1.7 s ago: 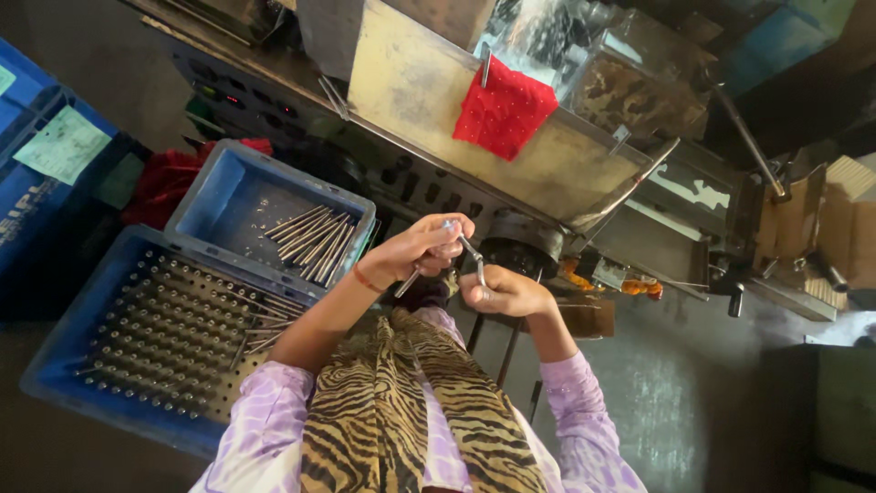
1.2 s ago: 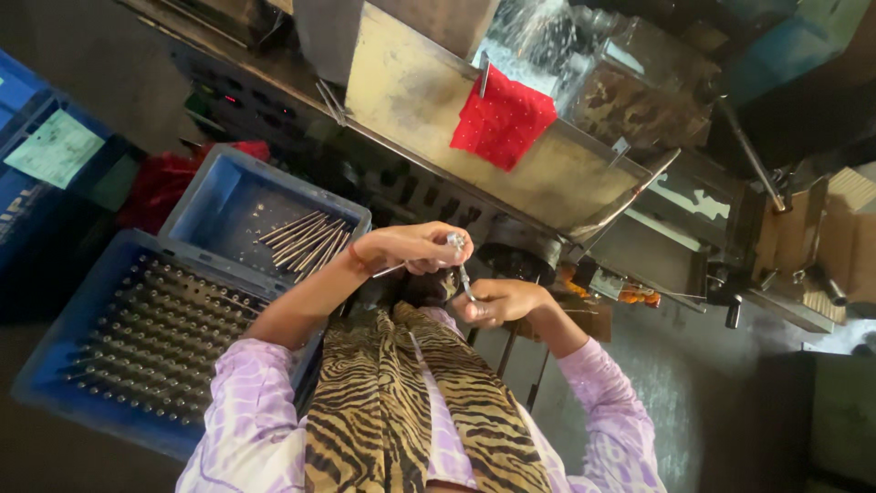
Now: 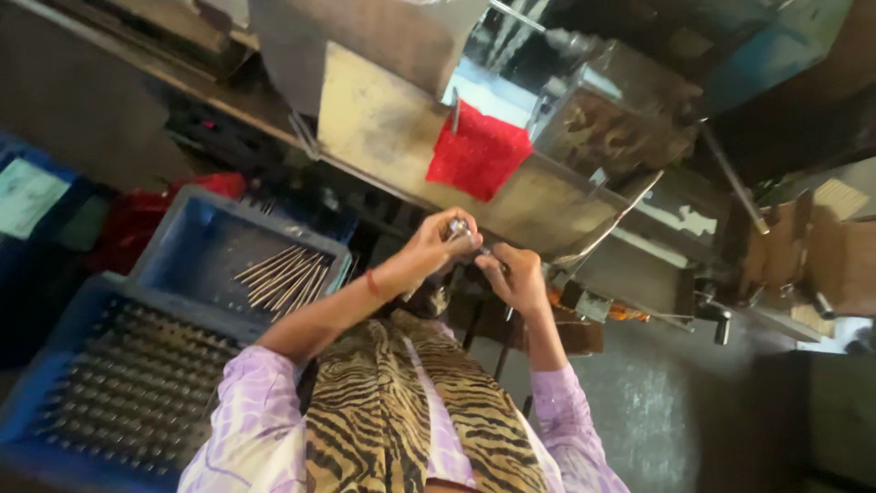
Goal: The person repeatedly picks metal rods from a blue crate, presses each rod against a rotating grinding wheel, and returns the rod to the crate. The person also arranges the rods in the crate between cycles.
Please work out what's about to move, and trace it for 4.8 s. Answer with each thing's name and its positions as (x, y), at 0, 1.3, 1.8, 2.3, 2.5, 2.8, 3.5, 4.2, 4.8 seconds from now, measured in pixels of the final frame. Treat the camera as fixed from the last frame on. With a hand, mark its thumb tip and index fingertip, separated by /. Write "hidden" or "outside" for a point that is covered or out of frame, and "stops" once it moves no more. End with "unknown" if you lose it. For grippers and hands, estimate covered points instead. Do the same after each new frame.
steel rod: (431, 266) (526, 183) (468, 220) (390, 290) (370, 315) (358, 327) (426, 289) (522, 53) (514, 44)
steel rod: (515, 14) (515, 14) (515, 14) (515, 14) (515, 14) (515, 14) (515, 14) (515, 14) (509, 32)
metal ring clamp with screw: (458, 227) (542, 141) (486, 179) (416, 242) (402, 266) (390, 274) (458, 245) (508, 24) (496, 14)
small metal wrench: (498, 268) (597, 204) (528, 220) (455, 268) (436, 293) (434, 304) (499, 281) hidden hidden
left hand: (481, 238)/(475, 235) (562, 145)/(555, 152) (504, 185)/(497, 191) (430, 240)/(427, 253) (420, 269)/(414, 276) (415, 286)/(405, 283) (486, 256)/(471, 258) (538, 7)/(523, 3) (528, 11)/(511, 3)
right hand: (477, 262)/(498, 268) (583, 193)/(576, 194) (521, 223)/(532, 227) (459, 270)/(463, 263) (436, 294)/(441, 286) (423, 306)/(425, 299) (490, 285)/(504, 301) (765, 176)/(759, 200) (763, 194)/(748, 217)

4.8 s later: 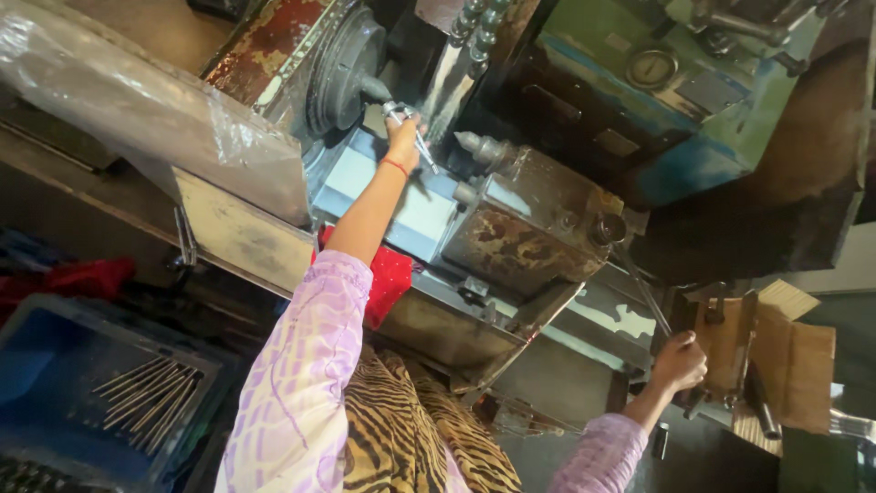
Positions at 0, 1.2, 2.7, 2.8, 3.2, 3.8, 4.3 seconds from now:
steel rod: (420, 147) (421, 119) (336, 171) (336, 171) hidden hidden hidden
steel rod: (415, 134) (410, 123) (112, 382) (105, 393) (6, 471) (41, 423) hidden
metal ring clamp with screw: (390, 108) (382, 105) (102, 375) (97, 389) (30, 478) (10, 436) (251, 437)
long steel tailstock lever: (649, 299) (644, 305) (585, 388) (585, 388) hidden hidden hidden
left hand: (433, 115)/(418, 103) (419, 99)/(395, 88) (131, 366)/(121, 379) (124, 371)/(122, 394) (47, 450)/(27, 473) (50, 414)/(66, 419) (150, 425)/(158, 403)
right hand: (685, 323)/(674, 342) (673, 344)/(669, 355) (214, 380)/(211, 388) (163, 392)/(160, 406) (98, 416)/(107, 432) (53, 436)/(57, 425) (292, 448)/(296, 438)

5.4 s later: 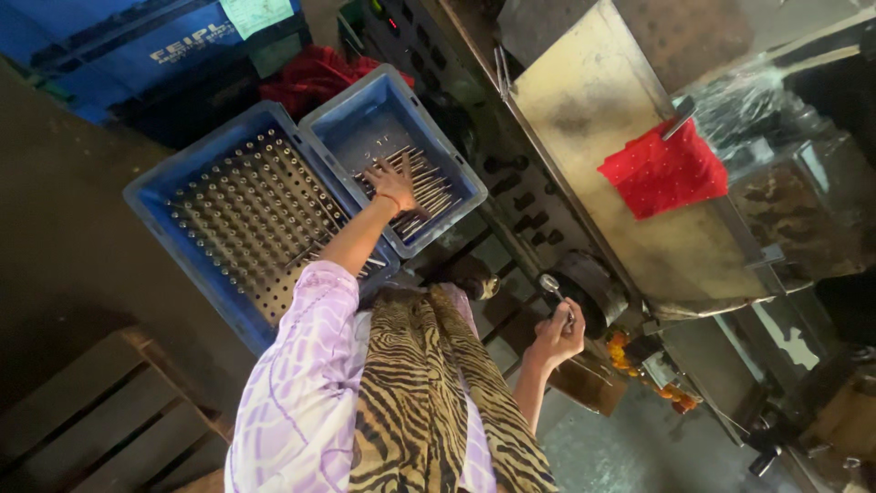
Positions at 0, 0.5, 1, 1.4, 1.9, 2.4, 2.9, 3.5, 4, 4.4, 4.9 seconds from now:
metal ring clamp with screw: (550, 283) (546, 291) (542, 290) (542, 284) (537, 281) (538, 285) (518, 282) (533, 280) (529, 279) stops
bunch of polished steel rods: (411, 189) (411, 188) (399, 178) (401, 179) (401, 176) stops
left hand: (433, 218)/(403, 147) (401, 179)/(388, 153) (399, 165)/(371, 123) (387, 136)/(382, 119) (379, 145)/(361, 130) (365, 138)/(363, 136) (362, 144)/(364, 143) (364, 132)/(364, 136) (367, 136)/(370, 134) (390, 111)/(388, 114) (401, 130)/(411, 125)
right hand: (563, 304)/(565, 298) (559, 311)/(562, 306) (552, 309)/(556, 304) (552, 304)/(556, 299) (548, 300)/(553, 294) (548, 302)/(552, 296) (531, 298)/(536, 293) (543, 298)/(548, 294) stops

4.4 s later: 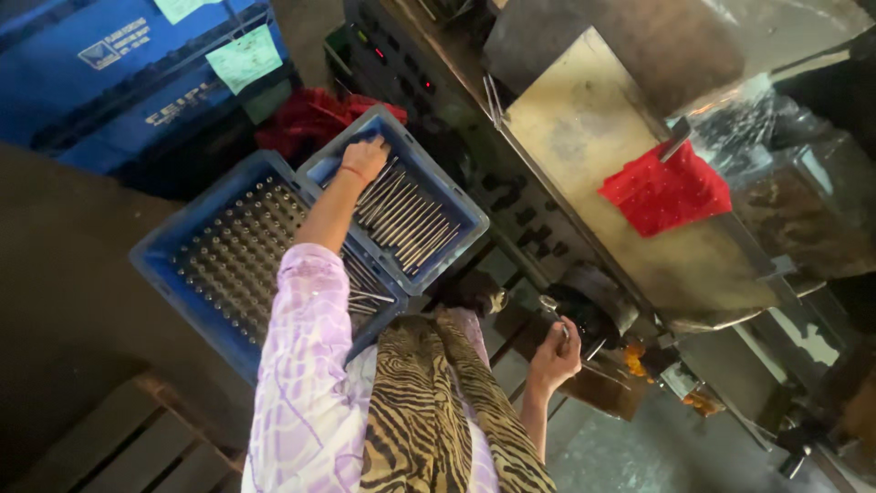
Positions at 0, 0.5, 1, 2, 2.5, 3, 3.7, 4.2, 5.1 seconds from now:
metal ring clamp with screw: (549, 304) (543, 301) (549, 297) (546, 314) (535, 311) (538, 320) (553, 305) (550, 310) (575, 243)
bunch of polished steel rods: (402, 211) (400, 215) (394, 211) (391, 211) (385, 208) (385, 205) (385, 207) (387, 211) (395, 209)
left hand: (388, 149)/(386, 151) (400, 168)/(409, 161) (407, 189)/(413, 184) (424, 240)/(422, 241) (455, 230)/(460, 229) (459, 230)/(461, 230) (461, 237)/(461, 233) (433, 241)/(394, 189) (390, 177)/(387, 168)
right hand: (557, 324)/(563, 318) (553, 321)/(559, 316) (560, 317)/(565, 312) (558, 332)/(564, 326) (546, 328)/(551, 321) (550, 337)/(554, 330) (565, 325)/(569, 318) (563, 327)/(566, 321) (590, 259)/(592, 253)

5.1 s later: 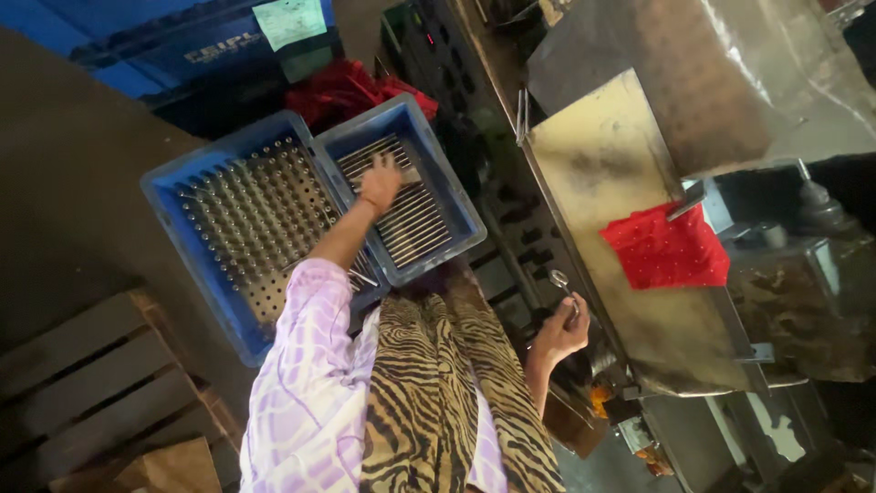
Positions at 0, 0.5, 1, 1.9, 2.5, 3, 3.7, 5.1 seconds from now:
steel rod: hidden hidden hidden hidden hidden hidden (304, 269) (472, 324)
metal ring clamp with screw: (558, 279) (554, 277) (542, 263) (551, 273) (551, 275) (551, 290) (491, 295) (491, 318)
left hand: (398, 168)/(397, 159) (395, 160)/(392, 156) (433, 207)/(434, 206) (402, 159)/(386, 121) (398, 158)/(401, 152) (429, 185)/(426, 184) (327, 267)/(327, 260) (489, 338)/(499, 313)
right hand: (568, 299)/(573, 294) (563, 297)/(567, 291) (553, 283)/(557, 278) (559, 291)/(564, 286) (559, 297)/(565, 292) (560, 309)/(565, 305) (501, 316)/(506, 311) (518, 336)/(506, 331)

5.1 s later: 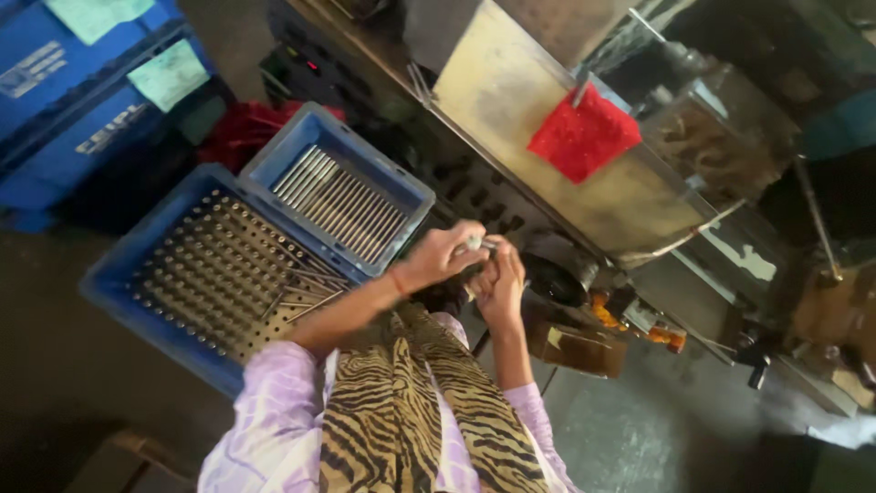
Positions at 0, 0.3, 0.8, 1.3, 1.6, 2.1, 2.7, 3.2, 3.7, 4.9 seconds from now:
steel rod: (646, 25) (646, 25) (646, 25) (646, 25) (646, 25) (646, 25) (646, 30) (643, 15) (644, 14) (609, 76)
steel rod: (461, 251) (473, 237) (495, 227) (646, 163) (718, 134) (638, 54) (641, 38) (645, 24) (650, 21) outside
metal ring clamp with screw: hidden hidden hidden (618, 3) (618, 3) (618, 3) (612, 12) (608, 10) (608, 7) (596, 72)
metal ring clamp with screw: (475, 242) (484, 232) (534, 197) (661, 157) (732, 128) (638, 24) (631, 10) (627, 5) (630, 1) outside
small metal wrench: hidden hidden (546, 240) (651, 208) (708, 191) hidden hidden hidden hidden hidden
long steel tailstock lever: (819, 219) (819, 219) (819, 219) (819, 219) (819, 219) (802, 215) (814, 212) (822, 204) (842, 188) (871, 183)
left hand: (481, 255)/(480, 229) (495, 249)/(490, 228) (550, 214)/(539, 213) (665, 183)/(655, 173) (731, 145)/(722, 143) (658, 17)/(645, 14) (646, 9)/(628, 2) (648, 4)/outside outside (619, 82)/(609, 92)
right hand: (505, 250)/(493, 252) (524, 243)/(504, 257) (537, 229)/(547, 228) (641, 206)/(648, 198) (700, 188)/(707, 185) (835, 234)/(819, 260) (832, 238)/(812, 262) (828, 245)/(809, 268) (834, 248)/(814, 267) (625, 312)/(619, 319)

